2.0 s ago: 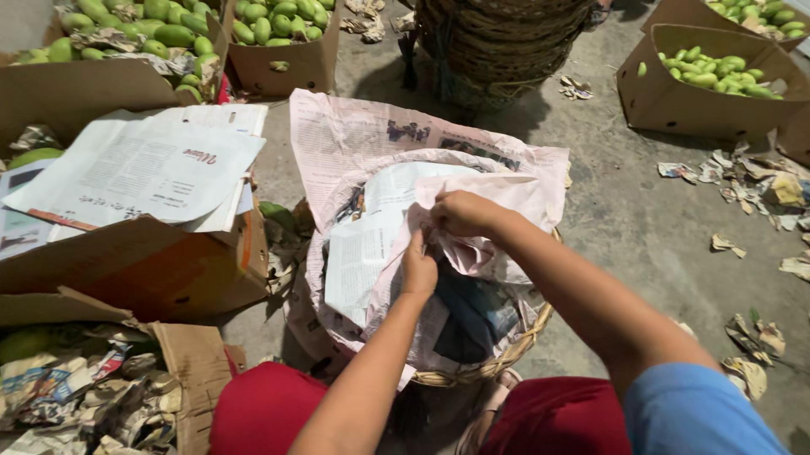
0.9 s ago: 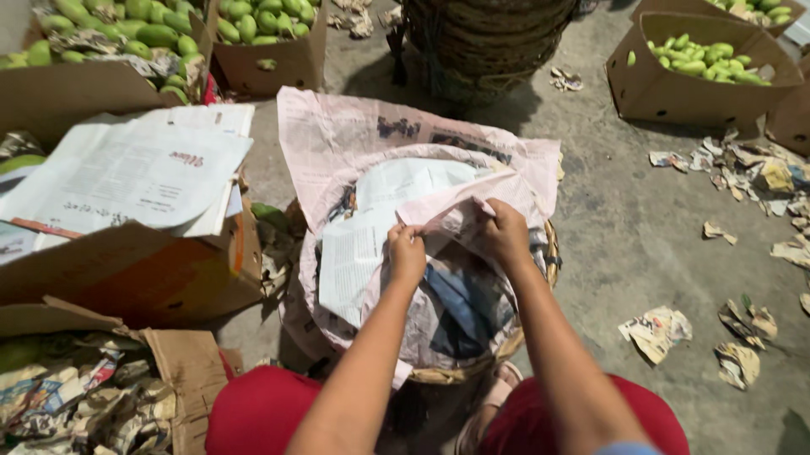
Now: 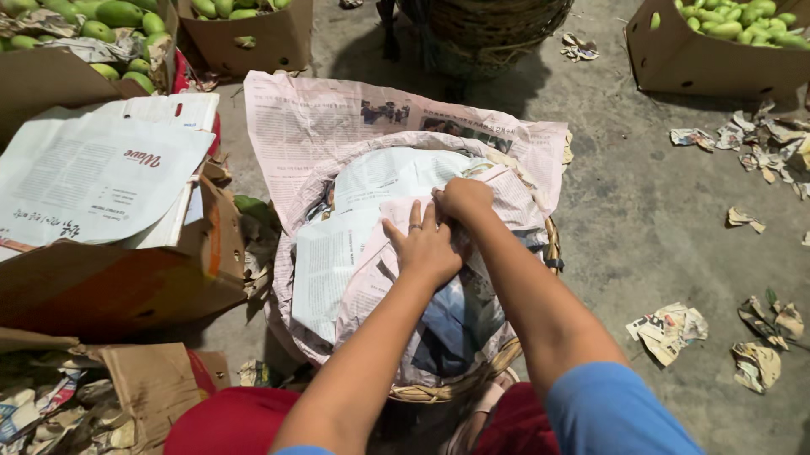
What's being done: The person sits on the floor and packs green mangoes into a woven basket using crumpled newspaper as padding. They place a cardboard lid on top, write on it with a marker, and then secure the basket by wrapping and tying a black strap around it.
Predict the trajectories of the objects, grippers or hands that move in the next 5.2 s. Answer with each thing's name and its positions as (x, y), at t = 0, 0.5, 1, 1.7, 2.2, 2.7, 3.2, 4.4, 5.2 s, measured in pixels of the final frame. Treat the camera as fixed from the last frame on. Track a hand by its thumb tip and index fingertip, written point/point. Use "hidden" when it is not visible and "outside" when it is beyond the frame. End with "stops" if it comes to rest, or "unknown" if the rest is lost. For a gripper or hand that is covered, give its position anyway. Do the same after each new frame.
pink newspaper sheet with blue photo: (424, 278) (423, 277) (428, 281) (433, 305) stops
large pink newspaper sheet: (395, 120) (395, 120) (395, 123) (401, 139) (416, 134) (413, 129) (410, 130) (444, 151) (446, 163)
left hand: (458, 247)/(444, 223) (475, 252)/(474, 233) (476, 250)/(464, 214) (474, 252)/(464, 215) (475, 250)/(465, 214) (475, 249)/(465, 215) (473, 248)/(462, 210) (458, 239)/(453, 224) (451, 265)/(442, 223)
right hand: (434, 193)/(452, 201) (440, 165)/(449, 186) (541, 190)/(555, 190) (548, 160)/(551, 161) (555, 126)/(558, 127) (585, 126)/(615, 96) (413, 110)/(414, 118) (441, 172)/(440, 171) (385, 249)/(345, 221)

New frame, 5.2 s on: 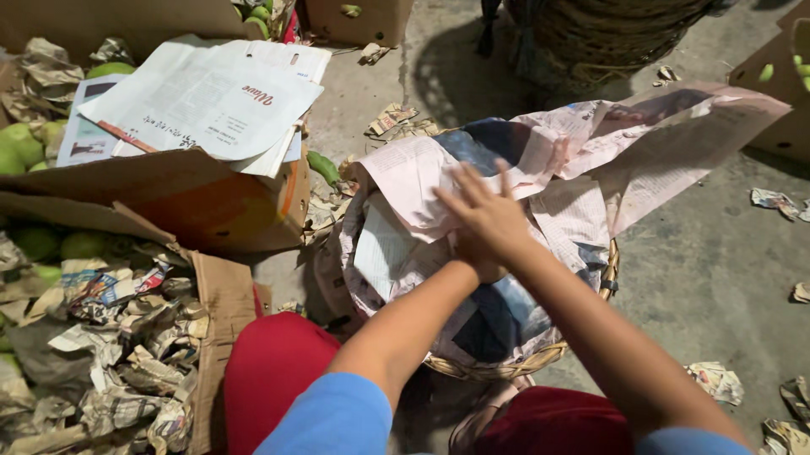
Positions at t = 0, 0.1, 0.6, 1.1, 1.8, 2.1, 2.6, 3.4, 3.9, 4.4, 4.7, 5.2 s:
large pink newspaper sheet: (532, 158) (529, 157) (529, 162) (548, 158) (548, 143) (542, 140) (541, 141) (531, 167) (524, 171) (521, 166) (518, 167) (513, 171)
left hand: (512, 254)/(512, 214) (522, 250)/(528, 219) (515, 257)/(507, 233) (507, 244)/(515, 216) (513, 244)/(517, 225) (505, 244)/(510, 226) (507, 242)/(510, 227) (505, 246)/(517, 215) (504, 237)/(504, 213) (499, 223)/(493, 220) stops
right hand: (463, 223)/(436, 188) (421, 231)/(404, 195) (511, 225)/(496, 220) (513, 237)/(510, 224) (556, 106)/(557, 70) (674, 100)/(738, 72) (629, 172)/(625, 171) (585, 179)/(603, 156) (517, 239)/(523, 215) (548, 179)/(554, 167) (546, 119)/(555, 66) (566, 83)/(563, 53)

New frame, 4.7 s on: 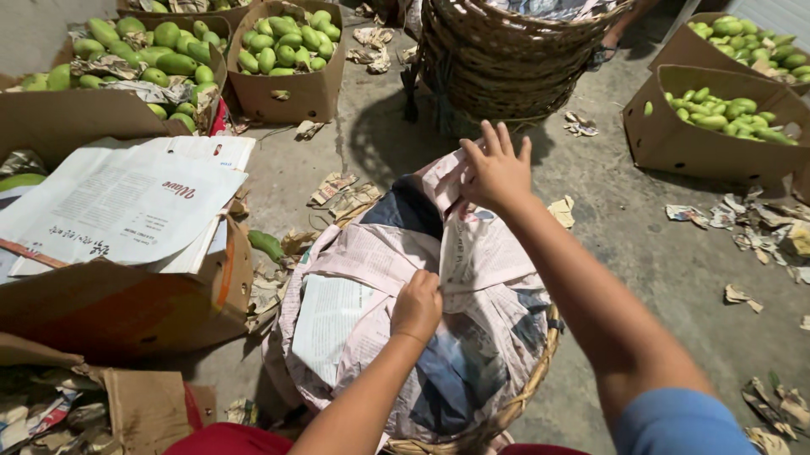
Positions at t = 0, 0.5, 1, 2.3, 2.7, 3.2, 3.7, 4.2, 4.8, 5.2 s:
large pink newspaper sheet: (445, 234) (444, 236) (423, 242) (417, 237) stops
newspaper sheet with black Samsung ad: (278, 360) (278, 360) (278, 360) (286, 372) (299, 382) (291, 372) (256, 403) (299, 372) (274, 288) (325, 275)
left hand: (436, 292)/(436, 286) (441, 293)/(434, 289) (432, 294)/(432, 285) (305, 389)/(303, 382) (308, 418)/(331, 411) (317, 395)/(314, 388) (320, 383)/(309, 363) (224, 383)/(259, 374) (261, 289)/(257, 283) (295, 245)/(309, 269)
right hand: (467, 184)/(465, 137) (479, 149)/(472, 123) (456, 238)/(452, 232) (365, 307)/(409, 255) (363, 306)/(404, 256) (359, 298)/(400, 249) (367, 294)/(406, 246) (371, 296)/(411, 247) (381, 303)/(417, 255) (380, 302)/(418, 254)

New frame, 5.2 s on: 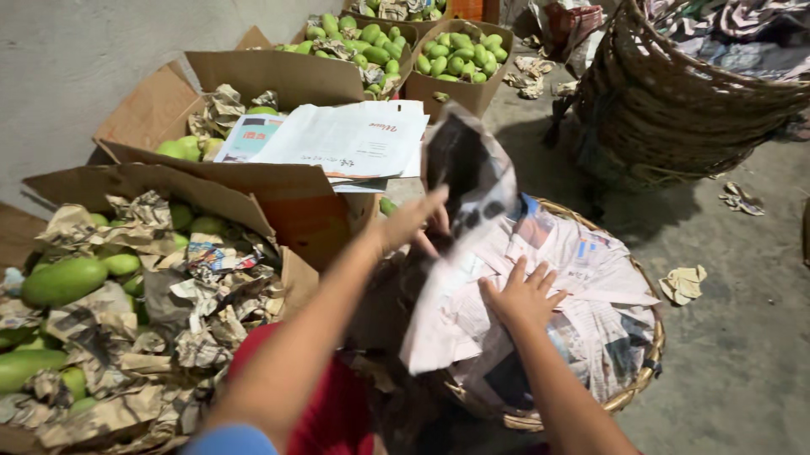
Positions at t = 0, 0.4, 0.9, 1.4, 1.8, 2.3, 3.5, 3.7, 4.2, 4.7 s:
newspaper sheet with black Samsung ad: (458, 234) (471, 255) (417, 216) (395, 247) (408, 253) (420, 267) (517, 248) (517, 250) (514, 230) (533, 243)
left hand: (451, 199)/(447, 225) (538, 217)/(502, 186) (360, 153)/(345, 141) (417, 135)/(403, 121) (449, 121)/(447, 120) (373, 312)/(341, 321) (561, 256)/(554, 261) (570, 293)/(568, 285) (561, 329)/(562, 298) (549, 328)/(549, 305)
right hand: (482, 282)/(527, 256) (483, 283)/(527, 258) (487, 287)/(532, 262) (483, 289)/(527, 263) (482, 288)/(525, 262) (482, 290)/(526, 264) (582, 295)/(578, 296) (573, 303)/(573, 305) (596, 185)/(596, 188) (583, 226)/(576, 238)

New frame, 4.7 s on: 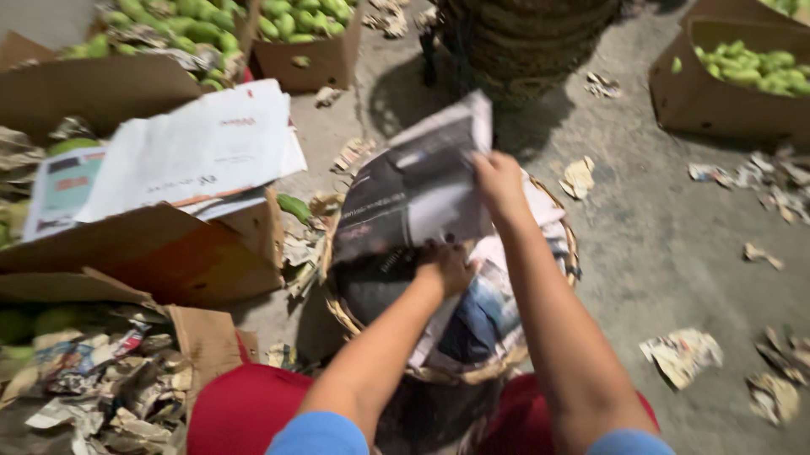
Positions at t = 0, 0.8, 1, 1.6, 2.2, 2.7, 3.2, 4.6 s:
newspaper sheet with black Samsung ad: (411, 209) (415, 236) (415, 234) (421, 238) (357, 262) stops
cardboard lid: (281, 126) (281, 126) (281, 126) (281, 126) (271, 127) (132, 102) (335, 84) (498, 207)
white 'Wave' newspaper: (190, 152) (190, 152) (190, 152) (190, 152) (190, 152) (118, 112) (181, 166) (181, 166)
left hand: (476, 265)/(470, 243) (481, 256)/(481, 228) (478, 265)/(478, 234) (402, 213)/(400, 199) (299, 158)/(309, 158) (199, 93)/(212, 89) (420, 198)/(426, 200) (422, 271)/(427, 261)
right hand: (475, 157)/(474, 171) (500, 237)/(505, 239) (485, 225)/(504, 209) (445, 222)/(467, 199) (447, 227)/(472, 203) (448, 225)/(472, 202) (446, 224)/(468, 203) (453, 231)/(469, 211)

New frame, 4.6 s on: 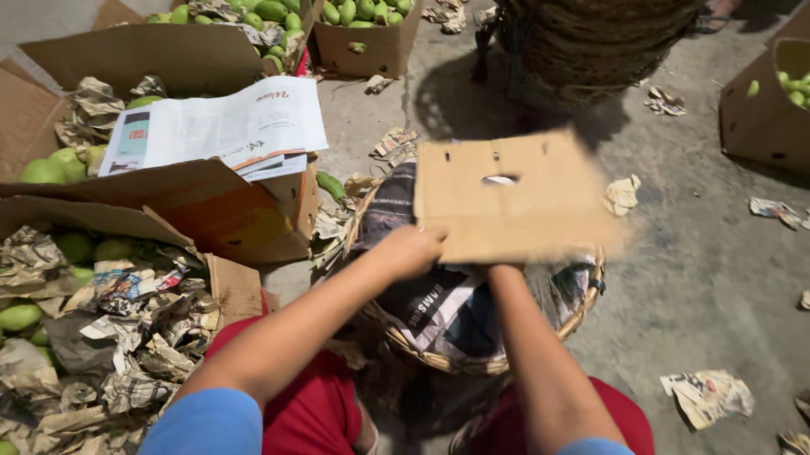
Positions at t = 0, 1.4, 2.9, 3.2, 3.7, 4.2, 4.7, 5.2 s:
cardboard lid: (513, 200) (480, 217) stops
marker pen: hidden hidden hidden hidden (474, 239) (516, 233) (497, 207) (480, 212)
black marker cap: hidden hidden hidden hidden (433, 219) (490, 256) (446, 260) (448, 259)
left hand: (430, 256)/(436, 247) (329, 287)/(329, 281) (346, 309)/(339, 298) (311, 235)/(298, 223) (443, 216)/(455, 226) (496, 265)/(487, 277) (452, 267)/(445, 253) (453, 266)/(445, 255)
right hand: (467, 223)/(487, 204) (360, 257)/(360, 250) (360, 238)/(349, 238) (388, 236)/(379, 233) (468, 231)/(462, 226) (556, 215)/(542, 233) (478, 202)/(483, 198) (461, 206)/(462, 206)

